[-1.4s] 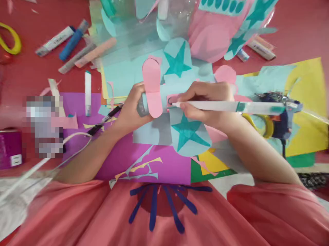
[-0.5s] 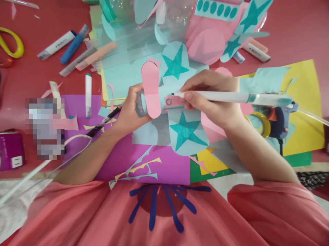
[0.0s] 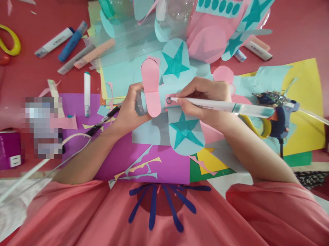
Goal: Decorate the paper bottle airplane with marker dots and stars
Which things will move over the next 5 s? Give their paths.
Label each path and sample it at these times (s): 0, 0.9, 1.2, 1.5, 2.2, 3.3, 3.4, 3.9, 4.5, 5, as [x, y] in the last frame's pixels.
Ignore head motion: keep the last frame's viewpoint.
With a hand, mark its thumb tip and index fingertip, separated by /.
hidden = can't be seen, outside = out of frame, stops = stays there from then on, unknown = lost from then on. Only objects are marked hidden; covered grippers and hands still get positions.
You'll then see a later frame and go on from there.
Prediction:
long white acrylic marker with teal cap: [221, 106] [225, 103] [221, 105] [224, 103] [224, 102] [225, 104] [224, 104] [221, 105] [229, 101] [225, 102]

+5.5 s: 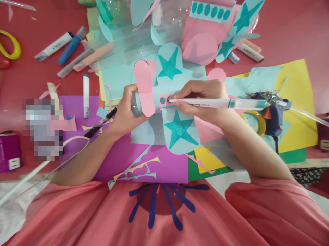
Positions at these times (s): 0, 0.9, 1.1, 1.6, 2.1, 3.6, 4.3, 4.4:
long white acrylic marker with teal cap: [217, 103] [218, 104] [217, 104] [222, 101] [219, 103] [224, 103] [219, 104] [221, 103]
right hand: [174, 104]/[177, 107] [174, 102]/[180, 106] [173, 102]/[179, 107] [178, 100]/[183, 106] [176, 104]/[180, 106] [176, 100]/[182, 103] [176, 104]/[179, 108] [177, 105]/[180, 109]

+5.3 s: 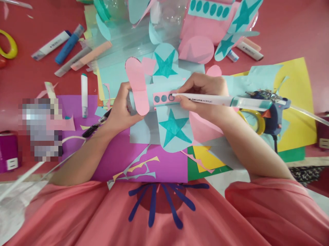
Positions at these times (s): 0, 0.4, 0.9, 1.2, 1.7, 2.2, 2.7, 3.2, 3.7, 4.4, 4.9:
long white acrylic marker with teal cap: [221, 100] [222, 100] [224, 98] [221, 99] [224, 97] [225, 97] [240, 87] [234, 93] [233, 94] [238, 90] [237, 91]
right hand: [173, 98]/[179, 102] [177, 103]/[181, 107] [177, 97]/[182, 100] [175, 99]/[181, 103] [177, 97]/[180, 100] [175, 101]/[181, 103] [184, 92]/[192, 95] [180, 93]/[190, 96] [183, 98]/[189, 102] [186, 95]/[193, 98] [185, 98]/[192, 101]

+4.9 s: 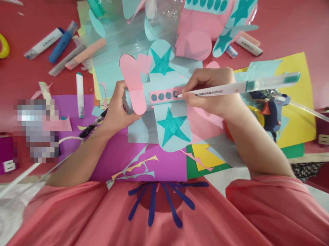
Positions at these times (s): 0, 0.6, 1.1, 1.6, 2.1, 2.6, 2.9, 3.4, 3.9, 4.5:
long white acrylic marker with teal cap: [235, 88] [233, 89] [236, 88] [239, 84] [243, 91] [235, 94] [238, 92] [247, 85] [241, 89] [245, 84]
right hand: [183, 96]/[189, 99] [181, 93]/[188, 95] [179, 92]/[189, 95] [183, 94]/[191, 95] [184, 95]/[194, 95] [183, 96]/[191, 97] [182, 97]/[189, 100] [188, 95]/[195, 94] stops

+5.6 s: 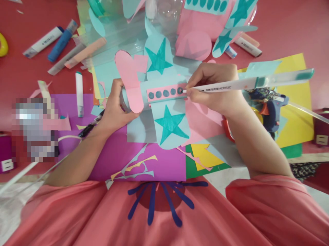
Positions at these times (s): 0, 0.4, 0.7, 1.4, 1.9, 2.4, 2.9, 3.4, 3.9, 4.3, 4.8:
light blue paper bottle airplane with star wings and pink tail: [167, 87] [167, 88] [167, 88] [167, 88] [167, 88] [167, 87] [176, 88] [186, 85] stops
long white acrylic marker with teal cap: [245, 84] [243, 86] [243, 85] [244, 82] [245, 85] [251, 71] [259, 73] [248, 81] [216, 96] [211, 101] [201, 104]
left hand: [145, 113]/[134, 83] [145, 113]/[134, 84] [146, 113]/[134, 83] [143, 109]/[133, 84] [144, 108]/[134, 84] [144, 109]/[135, 83] [153, 112]/[147, 87] [163, 107]/[158, 83] [154, 113]/[160, 88] [163, 113]/[159, 87] [163, 112]/[159, 88]
right hand: [187, 93]/[193, 93] [183, 90]/[191, 92] [184, 94]/[192, 94] [181, 88]/[191, 90] [189, 90]/[195, 93] [183, 90]/[195, 91] [189, 85]/[192, 77] [177, 92]/[191, 90] [160, 99]/[173, 101] [162, 103]/[172, 107] [155, 106]/[165, 108]

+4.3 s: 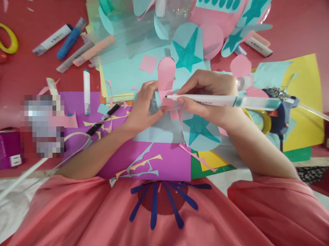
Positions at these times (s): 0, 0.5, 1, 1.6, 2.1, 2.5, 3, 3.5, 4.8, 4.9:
long white acrylic marker with teal cap: [223, 101] [212, 104] [220, 100] [230, 97] [234, 104] [217, 109] [210, 116] [204, 122] [210, 113] [210, 113]
left hand: [170, 112]/[167, 86] [169, 111]/[166, 87] [169, 109]/[166, 87] [168, 110]/[167, 87] [167, 108]/[162, 84] [167, 106]/[161, 85] [167, 108]/[161, 84] [166, 104]/[160, 83] [170, 116]/[165, 89] [168, 113]/[163, 88]
right hand: [171, 101]/[181, 106] [165, 105]/[173, 107] [168, 100]/[182, 106] [182, 97]/[193, 104] [179, 93]/[190, 101] [176, 97]/[184, 106] [175, 101]/[180, 109] [172, 107]/[172, 113] [173, 105]/[175, 108] [171, 106]/[175, 110]

